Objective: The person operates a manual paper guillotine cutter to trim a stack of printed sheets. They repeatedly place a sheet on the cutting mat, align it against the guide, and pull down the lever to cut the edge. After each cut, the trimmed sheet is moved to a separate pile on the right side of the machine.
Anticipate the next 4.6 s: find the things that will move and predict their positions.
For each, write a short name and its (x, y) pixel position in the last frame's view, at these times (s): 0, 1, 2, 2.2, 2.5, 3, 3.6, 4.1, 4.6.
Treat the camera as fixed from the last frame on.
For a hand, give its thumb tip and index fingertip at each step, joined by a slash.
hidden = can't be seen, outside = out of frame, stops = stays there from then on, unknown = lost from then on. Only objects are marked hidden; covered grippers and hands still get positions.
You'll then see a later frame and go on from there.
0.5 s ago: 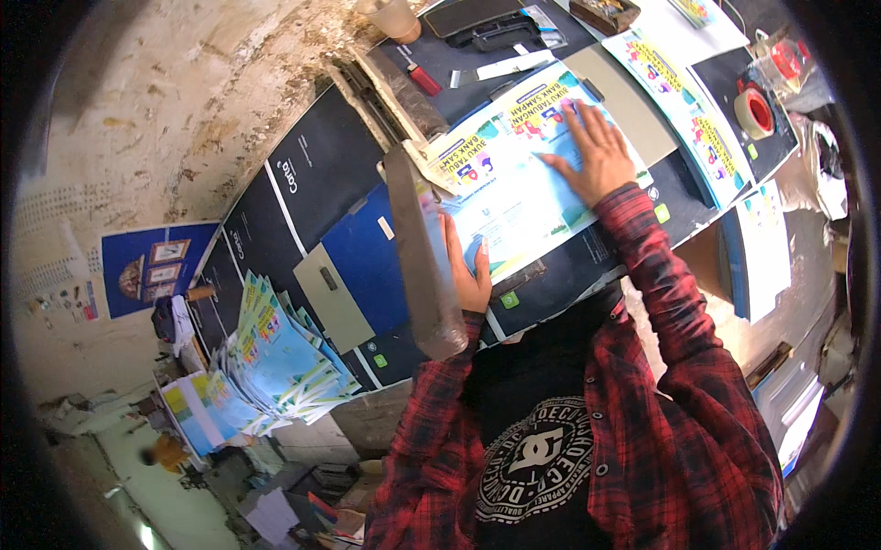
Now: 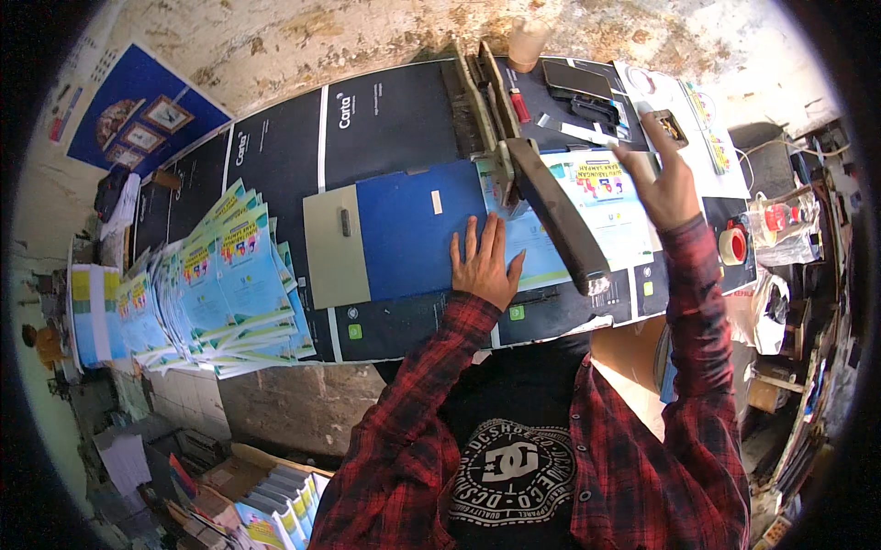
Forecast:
light blue printed booklet sheets: (570, 214) (575, 216) (531, 218) (523, 223) (531, 217) (459, 233) (487, 226) stops
dark metal machine lever: (557, 217) (557, 217) (525, 195) (522, 201) (557, 215) (557, 215) (557, 215) (557, 215) (532, 192)
left hand: (519, 257)/(499, 220) (528, 249)/(515, 215) (495, 252)/(480, 222) (491, 251)/(476, 222) (482, 235)/(444, 214) (392, 229)/(396, 234) (435, 233)/(408, 209) (496, 259)/(470, 225) (496, 262)/(470, 227)
right hand: (613, 160)/(636, 123) (607, 195)/(636, 158) (508, 262)/(525, 185) (496, 278)/(519, 204) (584, 179)/(585, 141) (511, 256)/(532, 210) (526, 244)/(544, 205) (575, 143)/(583, 101) (512, 259)/(531, 178)

